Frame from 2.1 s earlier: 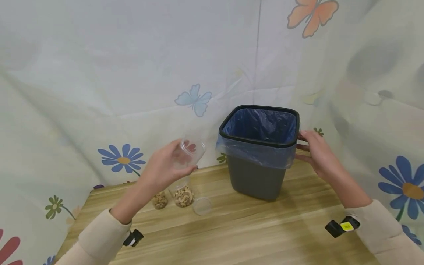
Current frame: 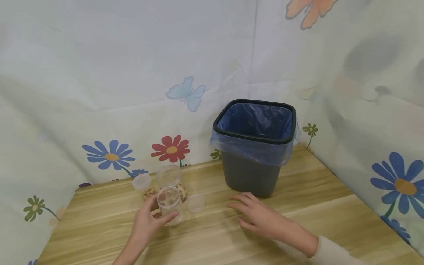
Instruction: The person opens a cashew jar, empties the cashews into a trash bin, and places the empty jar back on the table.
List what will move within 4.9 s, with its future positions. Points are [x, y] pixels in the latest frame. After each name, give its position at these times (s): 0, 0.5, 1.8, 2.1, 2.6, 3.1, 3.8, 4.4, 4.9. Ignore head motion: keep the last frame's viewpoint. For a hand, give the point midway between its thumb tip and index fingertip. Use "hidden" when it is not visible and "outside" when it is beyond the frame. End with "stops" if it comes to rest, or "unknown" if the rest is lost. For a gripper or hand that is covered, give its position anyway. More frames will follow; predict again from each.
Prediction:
empty clear plastic jar: [170, 205] [182, 201] [195, 185] stops
small clear cashew jar: [146, 190] [146, 190] [146, 190] [146, 190] [146, 190] [143, 194] [143, 196] [144, 201] [150, 210]
small translucent jar lid: [141, 181] [141, 181] [141, 181] [141, 181] [141, 181] [141, 181] [141, 182] [143, 185] [148, 191]
wide clear plastic lid: [196, 204] [202, 199] [216, 189] stops
left hand: [170, 200] [179, 197] [187, 190] [166, 202] [136, 190] [145, 184] [146, 183] [147, 187] [153, 194]
right hand: [227, 209] [226, 205] [228, 200] [229, 200] [226, 198] [225, 198] [219, 198] [208, 201] [196, 204]

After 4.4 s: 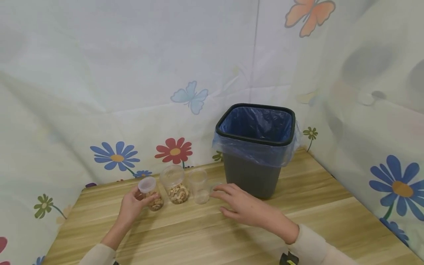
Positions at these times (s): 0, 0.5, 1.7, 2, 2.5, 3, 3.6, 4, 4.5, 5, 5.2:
small clear cashew jar: [152, 195] [156, 201] [197, 217] [199, 215] stops
small translucent jar lid: [147, 185] [152, 191] [191, 200] [192, 198] [191, 199] [191, 199] [192, 201] stops
left hand: [151, 187] [157, 194] [195, 207] [198, 205] stops
right hand: [210, 200] [198, 204] [183, 200] [190, 199] [190, 200] [188, 201] [192, 200] [190, 204] stops

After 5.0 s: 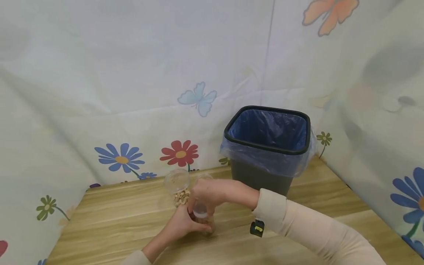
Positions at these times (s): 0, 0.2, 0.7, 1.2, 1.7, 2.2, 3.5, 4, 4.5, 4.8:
right hand: [196, 213] [196, 214] [192, 200] [195, 210] [198, 210] [198, 212] [193, 210] [191, 207] [191, 204] [193, 204]

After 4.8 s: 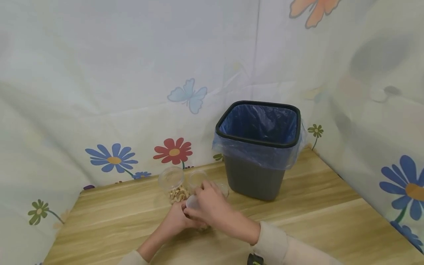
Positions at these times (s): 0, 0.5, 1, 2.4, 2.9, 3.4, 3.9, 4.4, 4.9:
small clear cashew jar: [199, 218] [199, 216] [200, 209] [201, 215] [200, 214] [200, 213] stops
small translucent jar lid: [193, 202] [196, 203] [197, 197] [195, 200] [195, 200] [195, 201] [196, 201] [200, 192] [216, 190]
right hand: [187, 202] [188, 203] [190, 199] [188, 202] [190, 203] [187, 205] [190, 208] [192, 200] [207, 191]

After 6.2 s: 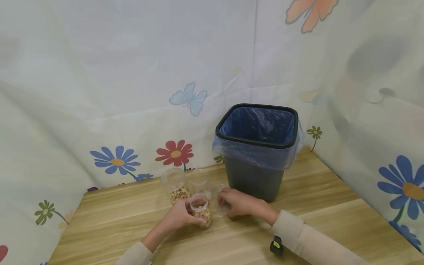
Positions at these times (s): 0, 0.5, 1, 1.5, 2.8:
right hand: [220, 207] [218, 207] [218, 207] [222, 196] [297, 136]

